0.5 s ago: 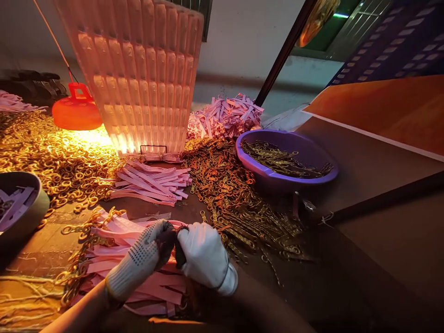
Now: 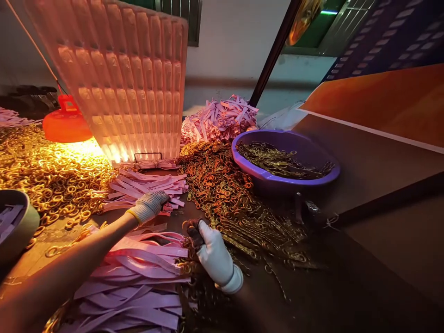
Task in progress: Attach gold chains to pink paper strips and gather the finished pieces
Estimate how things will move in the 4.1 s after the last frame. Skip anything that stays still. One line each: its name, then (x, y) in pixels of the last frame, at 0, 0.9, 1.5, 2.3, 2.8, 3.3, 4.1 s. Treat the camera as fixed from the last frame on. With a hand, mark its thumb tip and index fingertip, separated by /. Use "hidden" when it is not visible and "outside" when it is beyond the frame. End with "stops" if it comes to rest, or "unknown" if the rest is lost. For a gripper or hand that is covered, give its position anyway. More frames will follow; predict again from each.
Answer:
gold chain piece: (190, 228) (176, 230) (175, 236) (176, 245) (221, 244) hidden hidden
pink paper strip: (153, 201) (131, 235) (143, 224) (157, 237) (170, 237) hidden hidden
left hand: (166, 203)/(170, 202) (173, 233)/(168, 241) (168, 245)/(171, 252) unknown
right hand: (196, 239)/(186, 229) (184, 242)/(179, 240) (183, 250)/(177, 244) (179, 252)/(179, 247) (237, 245)/(230, 239) (276, 216)/(273, 216) (162, 246)/(158, 237)

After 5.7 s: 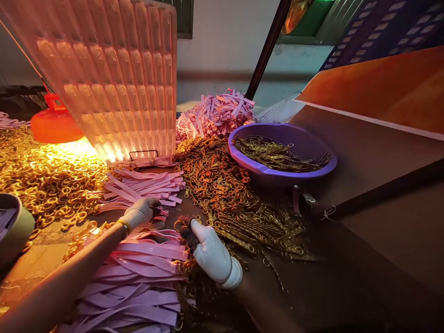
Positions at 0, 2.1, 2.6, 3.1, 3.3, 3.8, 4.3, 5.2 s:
gold chain piece: (185, 225) (192, 266) (186, 265) hidden hidden hidden hidden hidden
pink paper strip: (142, 199) (132, 250) (123, 246) hidden hidden hidden hidden hidden
gold chain piece: hidden hidden hidden hidden hidden (157, 239) (163, 242) (168, 240)
right hand: (184, 234)/(177, 231) (202, 287)/(183, 262) (185, 283)/(183, 276) unknown

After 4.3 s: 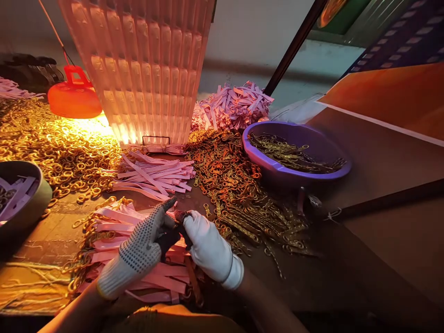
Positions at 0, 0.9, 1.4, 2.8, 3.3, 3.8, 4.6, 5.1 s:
gold chain piece: (180, 222) (186, 220) (197, 214) (182, 227) (204, 232) hidden hidden hidden
pink paper strip: hidden hidden (157, 189) (159, 211) (180, 215) hidden hidden hidden
gold chain piece: hidden hidden hidden hidden hidden hidden (183, 220) (180, 234)
left hand: (176, 229)/(173, 199) (184, 211)/(182, 201) (173, 199)/(177, 196) (167, 236)/(175, 235) unknown
right hand: (191, 235)/(179, 226) (183, 229)/(187, 227) (200, 222)/(198, 228) (181, 236)/(180, 233) (210, 245)/(214, 240) (281, 214)/(279, 211) (170, 232)/(169, 209) (185, 235)/(179, 233)

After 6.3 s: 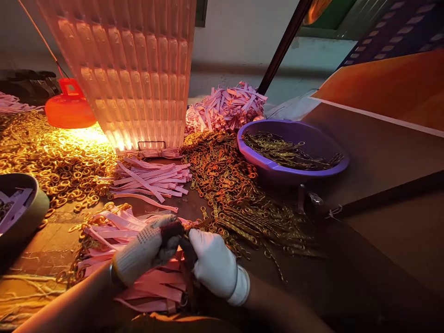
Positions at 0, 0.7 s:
gold chain piece: (185, 231) (172, 214)
left hand: (180, 223)/(177, 230) (164, 208)/(158, 219)
right hand: (192, 244)/(191, 245) (185, 225)/(174, 216)

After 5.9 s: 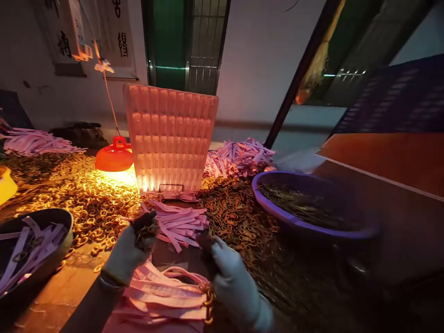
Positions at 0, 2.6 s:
handful of gold rings: (144, 237) (175, 268)
left hand: (151, 220)/(152, 214) (189, 247)/(185, 257)
right hand: (214, 260)/(199, 241) (204, 267)/(197, 259)

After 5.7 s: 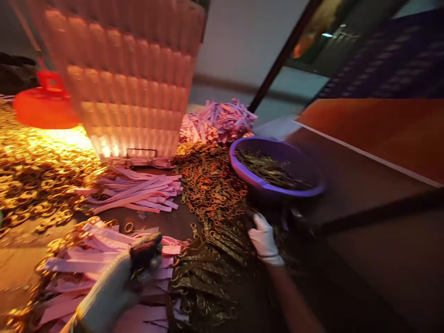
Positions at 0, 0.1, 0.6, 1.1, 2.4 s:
handful of gold rings: (144, 273) (142, 275) (156, 279) hidden hidden
gold chain piece: hidden hidden (247, 215) (191, 257) (176, 249)
left hand: (159, 258)/(167, 255) (158, 261)/(166, 245) (172, 276)/(178, 249) unknown
right hand: (249, 221)/(243, 214) (248, 220)/(244, 212) (253, 224)/(245, 219) (194, 253)/(188, 232) (180, 257)/(179, 254)

